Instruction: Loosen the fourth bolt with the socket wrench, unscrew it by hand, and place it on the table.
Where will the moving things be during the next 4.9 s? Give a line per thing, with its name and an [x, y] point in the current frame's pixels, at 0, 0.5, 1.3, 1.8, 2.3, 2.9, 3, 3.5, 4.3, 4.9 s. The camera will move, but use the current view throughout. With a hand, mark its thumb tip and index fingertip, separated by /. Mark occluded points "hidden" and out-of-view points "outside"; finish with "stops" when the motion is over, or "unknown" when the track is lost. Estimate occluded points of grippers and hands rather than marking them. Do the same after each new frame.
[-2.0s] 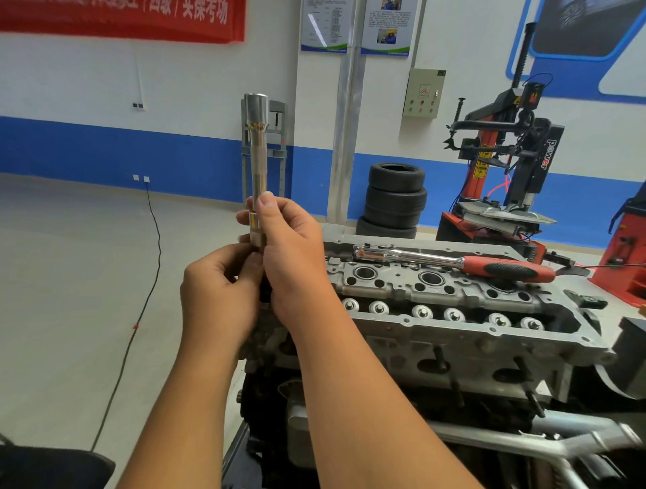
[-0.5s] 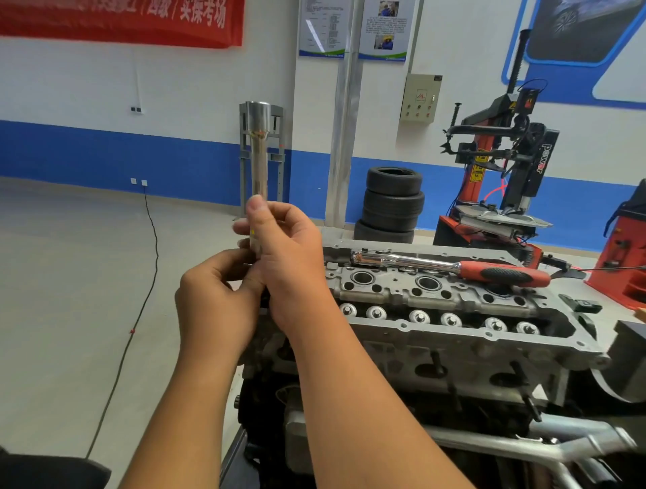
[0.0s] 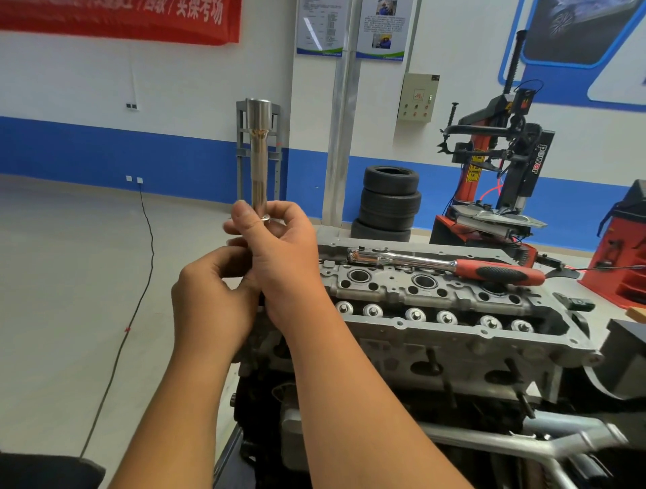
chrome socket extension bar with bit: [259, 175] [263, 176] [256, 175] [252, 175] [254, 174] [260, 175] [256, 175] [248, 174] [238, 175] [229, 177]
left hand: [253, 268]/[260, 251] [252, 264]/[266, 263] [253, 251]/[266, 256] [249, 255]/[261, 251] [250, 260]/[257, 248] [254, 258]/[266, 253] [253, 253]/[266, 252] [253, 256]/[258, 249] [253, 255]/[260, 250] [255, 252]/[262, 264]
right hand: [233, 207]/[248, 210] [235, 205]/[237, 214] [246, 206]/[242, 213] [250, 203]/[238, 213] [237, 206]/[240, 211] [243, 204]/[248, 213] [251, 203]/[242, 214] [238, 207]/[242, 209] [238, 204]/[238, 213] [247, 207]/[234, 215]

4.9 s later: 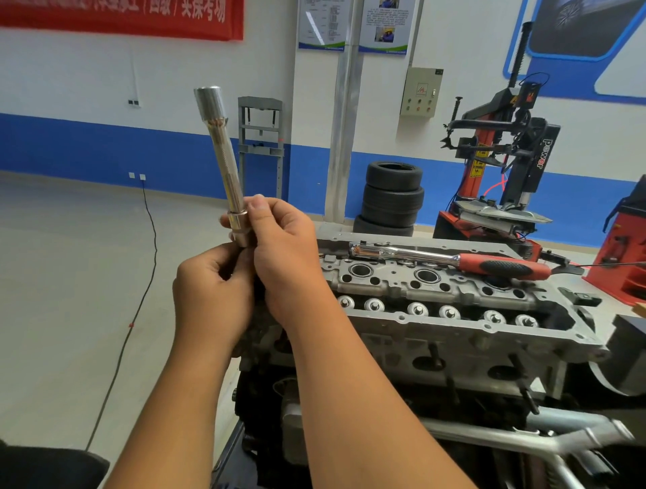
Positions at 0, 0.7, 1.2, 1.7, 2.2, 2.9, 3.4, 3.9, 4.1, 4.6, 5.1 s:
chrome socket extension bar with bit: [228, 169] [253, 166] [260, 166] [245, 165] [232, 165] [248, 166] [247, 165] [248, 165] [258, 165] [245, 165] [247, 166]
left hand: [255, 245]/[262, 258] [254, 257]/[259, 251] [256, 253]/[263, 247] [251, 249]/[265, 245] [252, 249]/[261, 246] [249, 252]/[257, 245] [247, 252]/[255, 244] [253, 252]/[259, 245] [259, 252]/[267, 246] [253, 256]/[255, 251] [255, 258]/[256, 254]
right hand: [247, 199]/[233, 208] [237, 200]/[242, 207] [235, 198]/[243, 206] [238, 201]/[238, 207] [237, 202]/[242, 207] [244, 197]/[237, 206] [239, 201]/[238, 202] [239, 199]/[239, 203] [225, 209]/[248, 201] [230, 205]/[250, 203] [228, 205]/[243, 204]

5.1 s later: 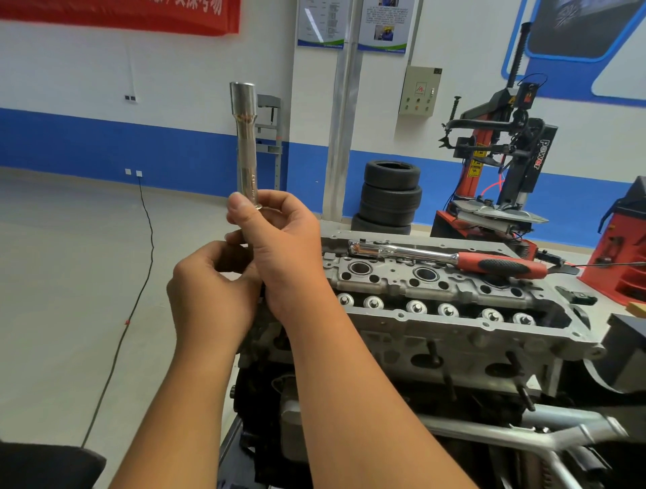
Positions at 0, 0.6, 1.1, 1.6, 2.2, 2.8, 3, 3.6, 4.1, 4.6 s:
chrome socket extension bar with bit: [247, 162] [253, 162] [232, 163] [263, 163] [251, 162] [255, 163] [260, 163] [242, 162] stops
left hand: [255, 255]/[255, 251] [255, 253]/[268, 253] [252, 248]/[266, 254] [252, 255]/[272, 250] [247, 253]/[258, 241] [251, 256]/[258, 239] [250, 252]/[259, 237] [257, 250]/[261, 246] [255, 245]/[268, 242] [250, 255]/[258, 247]
right hand: [228, 202]/[243, 201] [234, 200]/[252, 199] [233, 204]/[235, 203] [238, 195]/[238, 202] [241, 197]/[246, 197] [232, 200]/[241, 200] [236, 196]/[242, 199] [238, 196]/[244, 199] [248, 193]/[240, 205] [237, 196]/[241, 200]

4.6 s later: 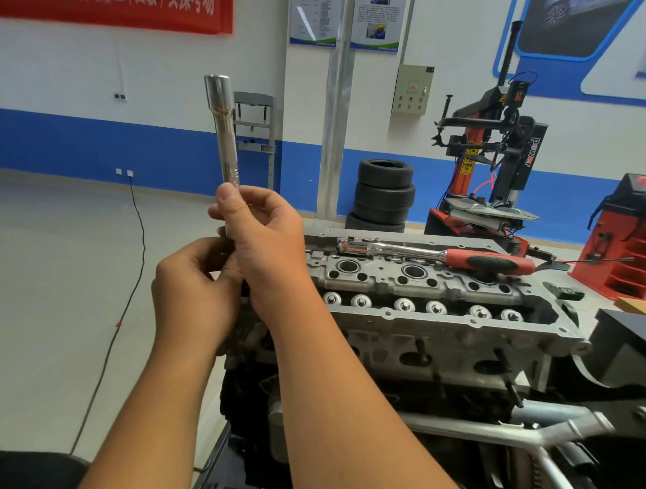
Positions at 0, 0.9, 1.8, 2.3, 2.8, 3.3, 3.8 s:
chrome socket extension bar with bit: [228, 157] [238, 159] [222, 156] [236, 157] [235, 158] [247, 159] [214, 160]
left hand: [235, 254]/[243, 246] [241, 258]/[243, 250] [235, 259]/[238, 247] [240, 253]/[242, 241] [236, 261]/[241, 251] [237, 253]/[247, 239] [236, 235]/[249, 245]
right hand: [219, 194]/[224, 198] [221, 191]/[228, 199] [210, 199]/[213, 201] [224, 192]/[227, 199] [207, 198]/[225, 203] [215, 194]/[229, 202] [237, 197]/[226, 205]

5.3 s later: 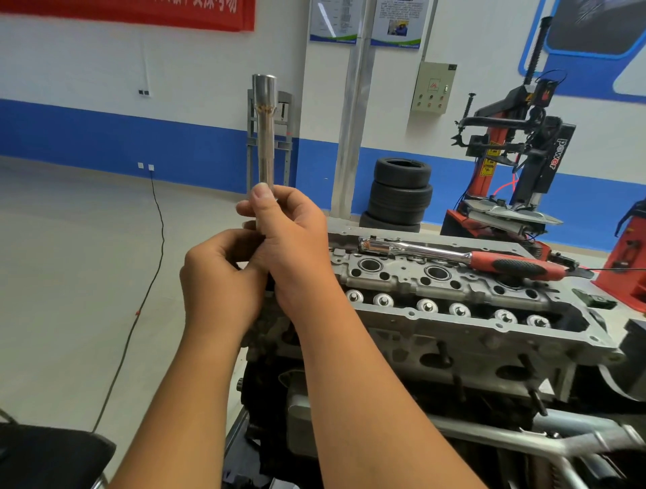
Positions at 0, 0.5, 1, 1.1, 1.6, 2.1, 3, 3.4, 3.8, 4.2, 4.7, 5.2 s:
left hand: [261, 245]/[267, 235] [260, 246]/[265, 230] [262, 246]/[268, 232] [262, 249]/[265, 240] [261, 250]/[267, 240] [264, 248]/[273, 244] [263, 251]/[270, 237] [263, 250]/[268, 234] [263, 242]/[267, 229] [263, 237]/[277, 232] [262, 235]/[273, 229] [264, 240]/[281, 233]
right hand: [250, 192]/[252, 195] [252, 195]/[250, 198] [259, 191]/[252, 198] [249, 193]/[258, 195] [244, 193]/[260, 193] [246, 195]/[254, 196] [246, 191]/[260, 195] [241, 194]/[259, 192] [246, 193]/[258, 193] [260, 191]/[255, 196] [265, 189]/[255, 197] [257, 189]/[252, 195]

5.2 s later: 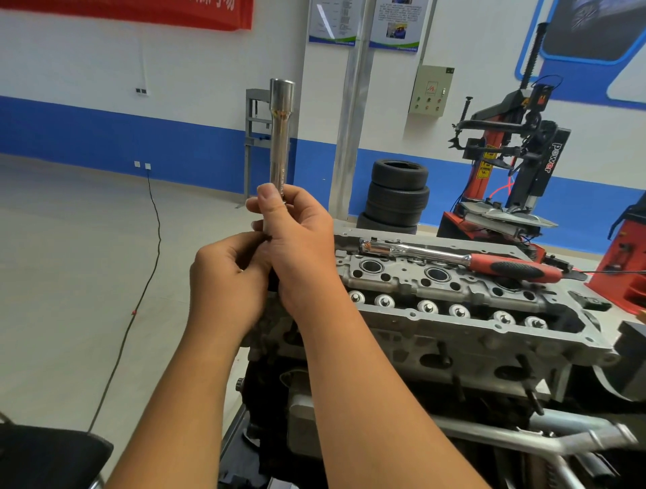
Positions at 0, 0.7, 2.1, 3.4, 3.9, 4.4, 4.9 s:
chrome socket extension bar with bit: [279, 159] [268, 158] [268, 158] [271, 159] [267, 158] [263, 158] [276, 158]
left hand: [267, 242]/[284, 234] [266, 246]/[268, 235] [267, 242]/[269, 232] [263, 239]/[279, 234] [267, 241]/[274, 235] stops
right hand: [261, 190]/[256, 197] [248, 196]/[262, 194] [262, 191]/[257, 198] [264, 189]/[260, 195] [265, 188]/[255, 194] [259, 190]/[258, 196] [253, 190]/[259, 195]

